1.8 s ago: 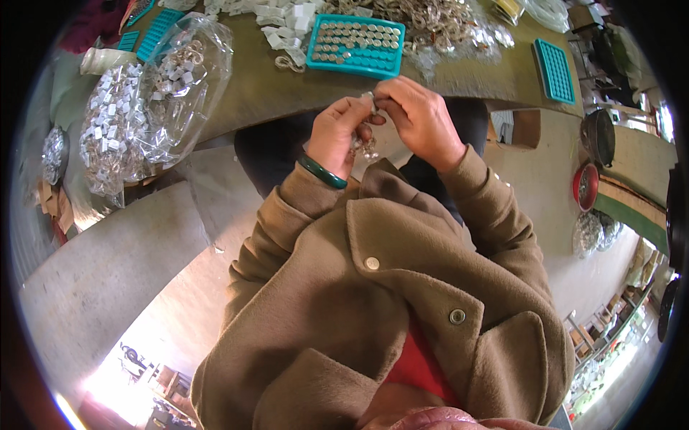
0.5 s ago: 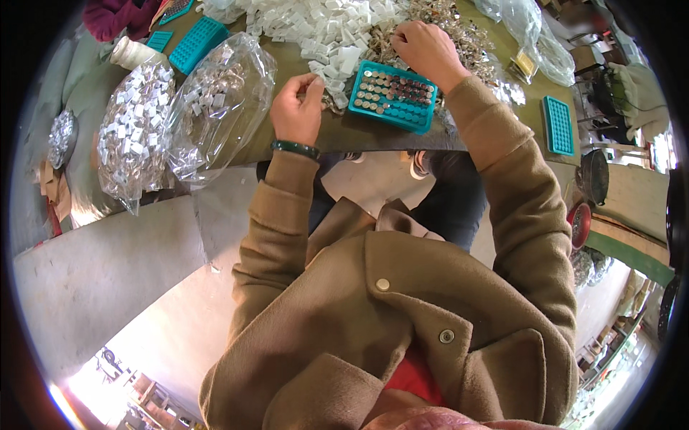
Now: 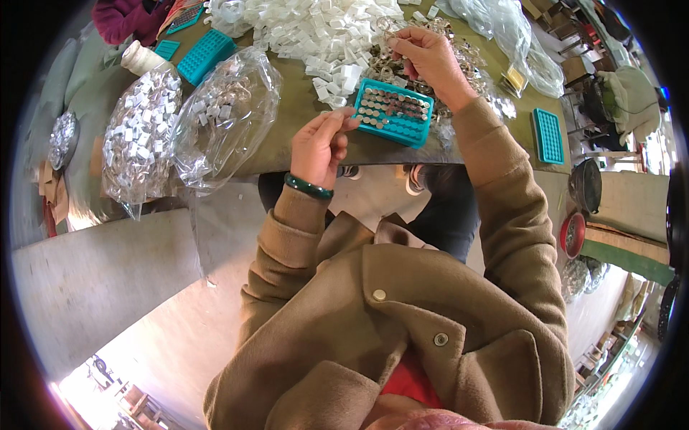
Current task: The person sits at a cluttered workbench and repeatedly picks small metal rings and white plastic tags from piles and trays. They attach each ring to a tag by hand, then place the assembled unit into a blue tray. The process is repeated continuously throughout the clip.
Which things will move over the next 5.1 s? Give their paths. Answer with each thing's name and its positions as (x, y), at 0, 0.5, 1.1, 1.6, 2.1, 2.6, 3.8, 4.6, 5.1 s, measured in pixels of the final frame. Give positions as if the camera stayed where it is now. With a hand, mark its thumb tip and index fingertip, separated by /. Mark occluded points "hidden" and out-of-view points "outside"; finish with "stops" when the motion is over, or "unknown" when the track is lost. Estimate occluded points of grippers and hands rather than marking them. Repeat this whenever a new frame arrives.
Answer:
coiled copper LED string: (385, 43) (379, 62) (351, 111) (359, 107) (366, 110) (367, 127) (356, 141) (377, 146) (366, 166)
figure-eight copper LED string: hidden hidden (349, 91) (361, 117) (374, 118) (370, 141) (358, 150) (355, 144) (353, 140)
left hand: (338, 114)/(350, 111) (355, 99)/(371, 97) (338, 96)/(349, 89) (349, 91)/(357, 97) (346, 94)/(358, 96) (348, 108)/(366, 101) (339, 113)/(354, 115) (373, 146)/(377, 137) (324, 127)/(339, 125)
right hand: (392, 42)/(390, 45) (388, 57)/(388, 57) (369, 123)/(370, 120) (372, 94)/(365, 85) (378, 90)/(375, 84) (388, 88)/(382, 87) (377, 114)/(366, 106) (373, 120)/(373, 122) (377, 120)/(375, 130)

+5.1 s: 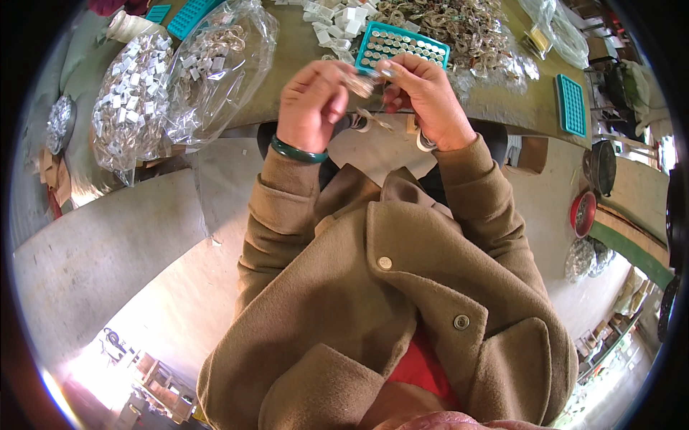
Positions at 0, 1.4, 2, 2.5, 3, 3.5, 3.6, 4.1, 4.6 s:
coiled copper LED string: (371, 113) (377, 114) (391, 100) (382, 115) (378, 110) (382, 121) (380, 121) (382, 122) (364, 101)
figure-eight copper LED string: (356, 83) (297, 61) stops
white plastic battery case: hidden hidden hidden (321, 41) (343, 55) (365, 67) (366, 67) (373, 67) (350, 75)
left hand: (323, 70)/(341, 67) (373, 89)/(377, 94) (390, 89)/(389, 85) (325, 40)/(312, 32) (325, 66)/(332, 58) (359, 81)/(358, 63) (360, 82)/(358, 59) (368, 80)/(367, 68) (343, 77)/(355, 76)
right hand: (385, 62)/(382, 74) (404, 80)/(400, 64) (410, 77)/(408, 75) (389, 88)/(389, 91) (377, 70)/(378, 74) (381, 86)/(376, 86) (382, 86)/(376, 86) (379, 85)/(375, 81) (387, 94)/(388, 85)

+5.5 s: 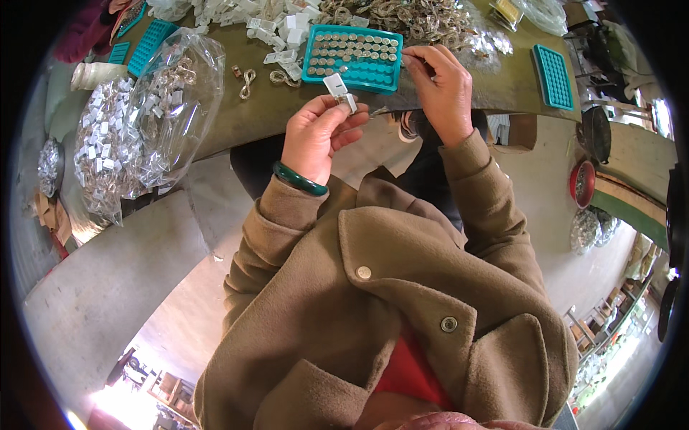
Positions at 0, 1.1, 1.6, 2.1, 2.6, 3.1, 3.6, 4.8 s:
white plastic battery case: (340, 91) (358, 80) (358, 80) (362, 84) (344, 81) (344, 78) (356, 86) (369, 105)
silver button battery: hidden (379, 53) (368, 90) (359, 97) hidden hidden hidden hidden
silver button battery: hidden hidden hidden hidden (347, 57) (357, 72) (351, 98) (365, 110)
left hand: (342, 105)/(349, 99) (352, 96)/(363, 87) (356, 97)/(363, 89) (357, 103)/(362, 91) (342, 92)/(349, 94) (343, 96)/(351, 87) (355, 105)/(357, 89) (347, 106)/(364, 107)
right hand: (407, 61)/(407, 53) (391, 61)/(387, 52) (375, 94)/(380, 81) (374, 101)/(369, 93) (368, 64)/(357, 54) (367, 79)/(361, 65) (368, 101)/(364, 96) (372, 101)/(355, 95)

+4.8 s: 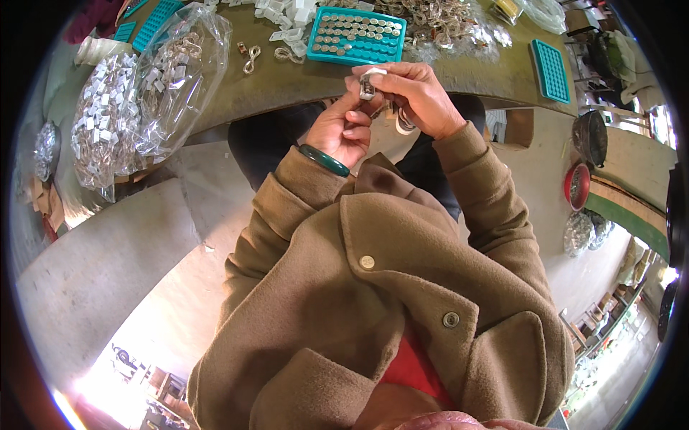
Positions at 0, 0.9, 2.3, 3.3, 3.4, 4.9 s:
coiled copper LED string: (377, 107) (386, 125) (385, 146) (388, 147) (388, 147) (388, 139)
white plastic battery case: (370, 83) (395, 105) (391, 105) (394, 107) (394, 107) (386, 96)
left hand: (349, 83)/(366, 85) (386, 104)/(397, 104) (381, 101)/(396, 108) (386, 102)/(399, 109) (386, 102)/(399, 109) (379, 100)/(391, 103)
right hand: (375, 78)/(357, 73) (433, 97)/(435, 77) (441, 89)/(446, 69) (439, 95)/(443, 83) (439, 95)/(444, 84) (442, 61)/(440, 64)

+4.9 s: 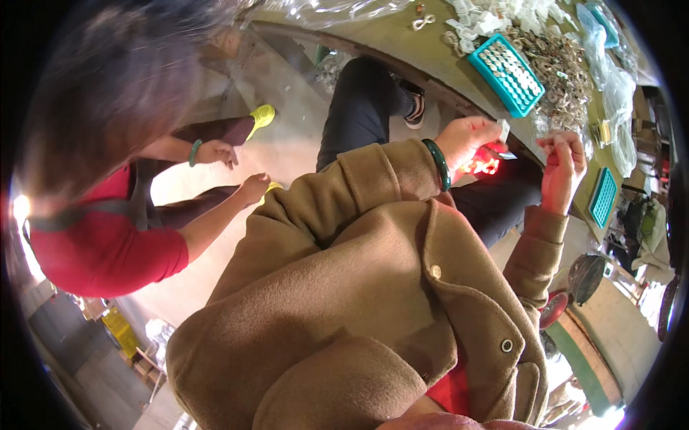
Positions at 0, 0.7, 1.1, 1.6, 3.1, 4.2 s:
coiled copper LED string: (481, 162) (467, 145) (469, 143) (463, 176) (458, 171) (452, 168)
white plastic battery case: (503, 130) (488, 138) (486, 135) (468, 140) stops
left hand: (497, 129)/(500, 137) (488, 146)/(482, 138) (480, 142)/(481, 139) (467, 130)/(471, 145) (466, 134)/(468, 147) (471, 136)/(473, 146)
right hand: (552, 136)/(549, 137) (502, 138)/(495, 130) (496, 142)/(497, 130) (494, 147)/(494, 138) (480, 148)/(478, 141) (547, 114)/(544, 102)

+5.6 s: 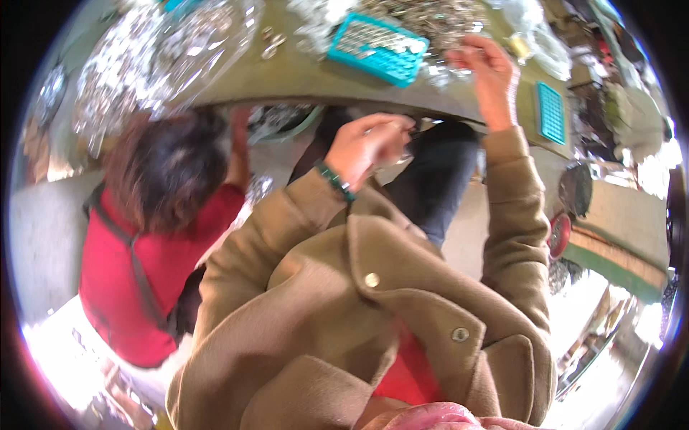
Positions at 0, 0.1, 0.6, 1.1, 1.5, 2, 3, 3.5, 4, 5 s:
coiled copper LED string: (401, 150) (392, 149) (386, 167) (408, 181) (394, 180) (390, 182) (369, 126) (372, 106) (375, 114) (384, 147)
white plastic battery case: hidden hidden hidden hidden hidden hidden hidden hidden (317, 26) (357, 132)
left hand: (394, 123)/(407, 124) (391, 114)/(407, 115) (385, 130)/(395, 134) (413, 160)/(410, 170) (408, 154)/(405, 159) (400, 154)/(401, 160) (373, 133)/(372, 131) (299, 43)/(309, 40) (304, 29)/(303, 19) (359, 133)/(370, 122)
right hand: (471, 45)/(463, 38) (470, 56)/(460, 47) (418, 164)/(401, 160) (426, 151)/(415, 140) (420, 144)/(411, 129) (423, 149)/(411, 137) (389, 120)/(387, 115) (386, 84)/(389, 82) (382, 98)/(384, 98) (384, 118)/(381, 116)

